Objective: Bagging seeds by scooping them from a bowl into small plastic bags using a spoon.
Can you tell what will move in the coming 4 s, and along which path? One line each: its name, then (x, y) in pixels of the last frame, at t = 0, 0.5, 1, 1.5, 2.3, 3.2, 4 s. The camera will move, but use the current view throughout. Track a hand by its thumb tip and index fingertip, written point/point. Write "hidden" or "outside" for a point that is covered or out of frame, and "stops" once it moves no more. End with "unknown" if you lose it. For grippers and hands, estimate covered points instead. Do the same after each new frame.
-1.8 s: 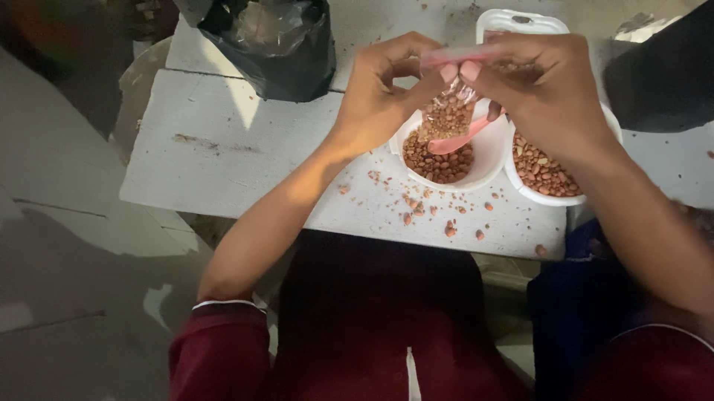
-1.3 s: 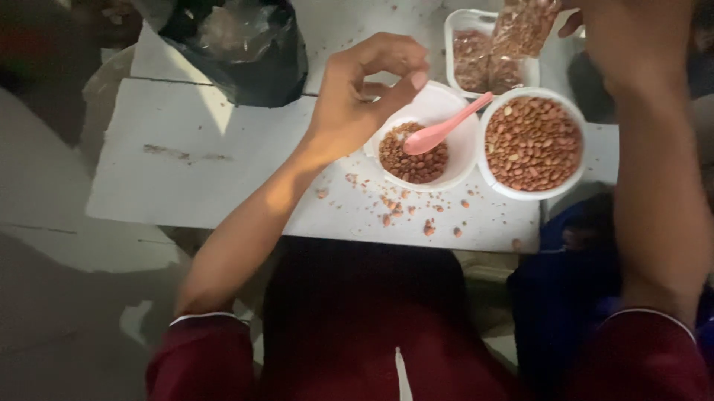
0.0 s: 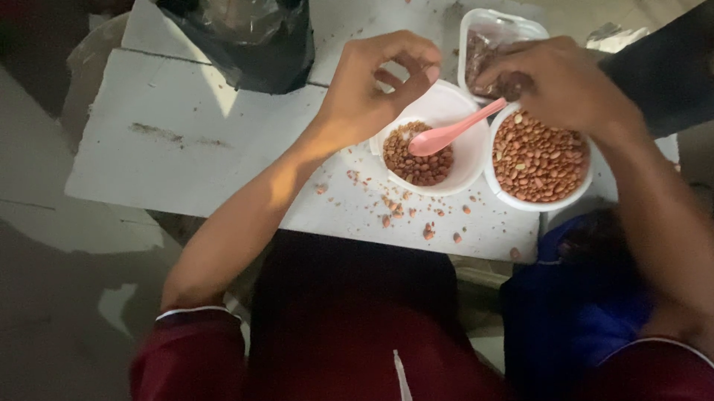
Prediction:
small clear zip bag filled with seeds: (504, 76) (492, 71) (499, 66) (498, 67) (498, 72) (485, 60) (483, 62)
right hand: (528, 81)/(475, 78) (515, 64)/(481, 55) (500, 48)/(492, 38) (476, 22)/(495, 32) (474, 34)/(506, 41) (487, 79)/(485, 83) (513, 73)/(474, 73)

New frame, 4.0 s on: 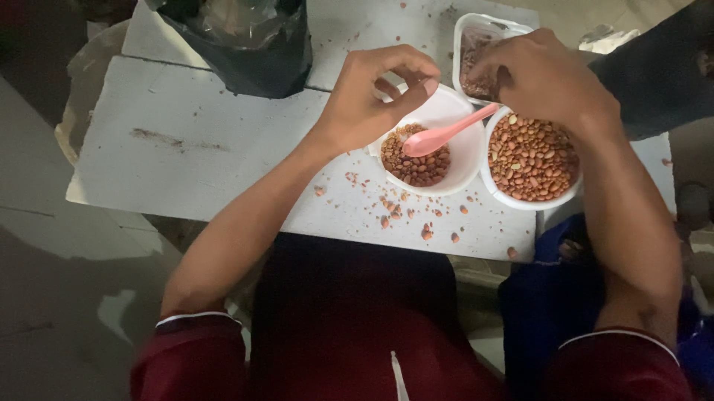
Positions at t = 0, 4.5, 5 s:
left hand: (431, 85)/(436, 86) outside unknown
right hand: (510, 77)/(473, 78) (569, 266)/(560, 190) (562, 186)/(557, 135)

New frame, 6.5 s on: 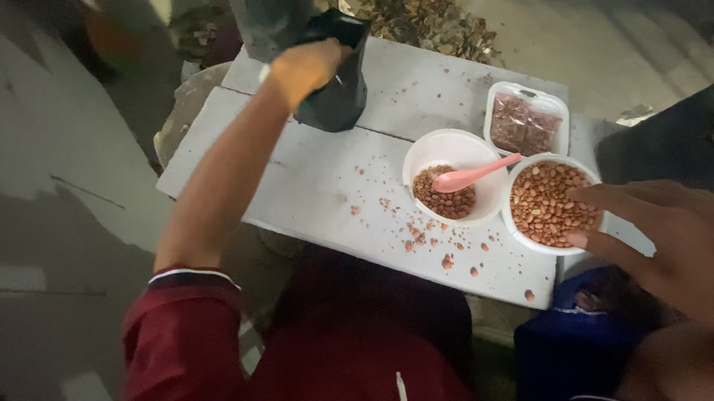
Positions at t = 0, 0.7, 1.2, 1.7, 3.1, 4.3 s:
small empty clear zip bag: hidden hidden hidden hidden (518, 65) (521, 123)
left hand: (322, 66)/(349, 51) (325, 64)/(324, 70) (324, 63)/(324, 64) (347, 76)/(345, 63) (508, 49)/(511, 64) (504, 151)/(536, 97)
right hand: (579, 239)/(575, 192) (577, 244)/(573, 194) (575, 247)/(567, 197) (588, 270)/(567, 214) (548, 180)/(588, 104) (558, 136)/(561, 117)

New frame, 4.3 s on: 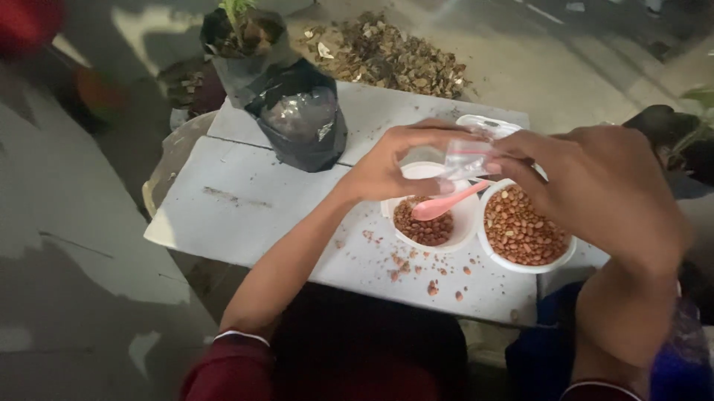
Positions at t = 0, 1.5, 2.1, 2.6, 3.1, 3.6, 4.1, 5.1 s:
small empty clear zip bag: (469, 158) (454, 167) (453, 180) (453, 167) (444, 156) (443, 158) (452, 163) (446, 167)
left hand: (455, 184)/(475, 137) (458, 164)/(455, 168) (439, 175)/(478, 150) (442, 170)/(475, 146) (461, 168)/(471, 141) (467, 173)/(478, 133) (475, 179)/(482, 143) (474, 170)/(479, 153)
right hand: (502, 167)/(504, 150) (472, 177)/(469, 167) (474, 175)/(464, 170) (478, 172)/(464, 163) (462, 207)/(450, 172) (451, 208)/(459, 180) (436, 218)/(444, 210) (450, 206)/(440, 195)

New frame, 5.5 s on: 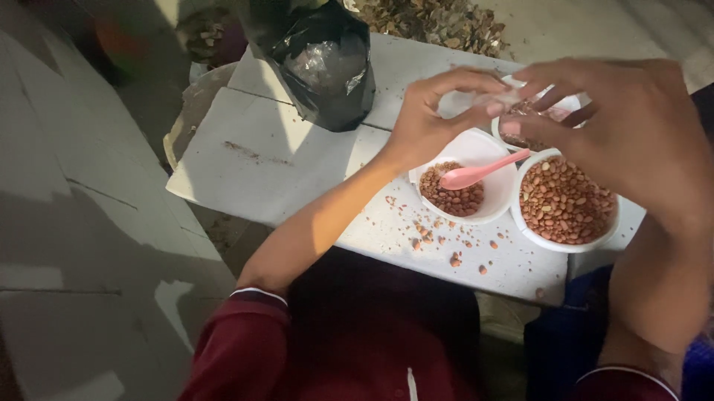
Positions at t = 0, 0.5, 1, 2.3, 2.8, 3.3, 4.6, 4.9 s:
small empty clear zip bag: (504, 100) (508, 136) (520, 130) (519, 109) (505, 112) (510, 102) (509, 100) (510, 96)
left hand: (499, 109)/(505, 93) (503, 125)/(513, 115) (506, 124)/(511, 120) (490, 98)/(494, 97) (484, 93)/(488, 91) (484, 92)/(491, 77) (482, 91)/(490, 77) (482, 90)/(486, 85)
right hand: (509, 128)/(518, 86) (521, 129)/(524, 129) (533, 123)/(542, 117) (549, 96)/(554, 105) (540, 107)/(547, 109) (540, 89)/(549, 91) (528, 89)/(536, 81) (536, 77)/(540, 79)

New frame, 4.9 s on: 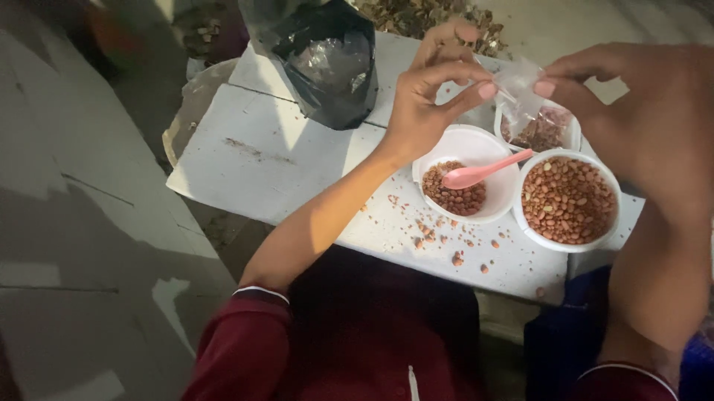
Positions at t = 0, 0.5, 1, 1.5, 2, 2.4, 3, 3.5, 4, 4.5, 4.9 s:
small empty clear zip bag: (517, 95) (511, 93) (508, 98) (497, 114) (503, 112) (505, 120) (514, 110) (515, 107) (505, 108) (537, 95) (546, 62)
left hand: (489, 89)/(493, 83) (488, 88)/(490, 80) (491, 92)/(497, 74) (494, 101)/(502, 93) (499, 104)/(506, 81) (500, 109)/(504, 98) (506, 111)/(515, 77) (498, 99)/(508, 93) (496, 101)/(515, 86) (489, 96)/(501, 68) (483, 93)/(492, 52)
right hand: (543, 75)/(546, 78) (539, 80)/(541, 89) (523, 88)/(533, 80) (508, 94)/(513, 94) (510, 93)/(514, 89) (513, 98)/(516, 97) (529, 91)/(531, 81) (517, 119)/(521, 90) (512, 119)/(520, 111) (561, 91)/(564, 76) (577, 66)/(588, 65)

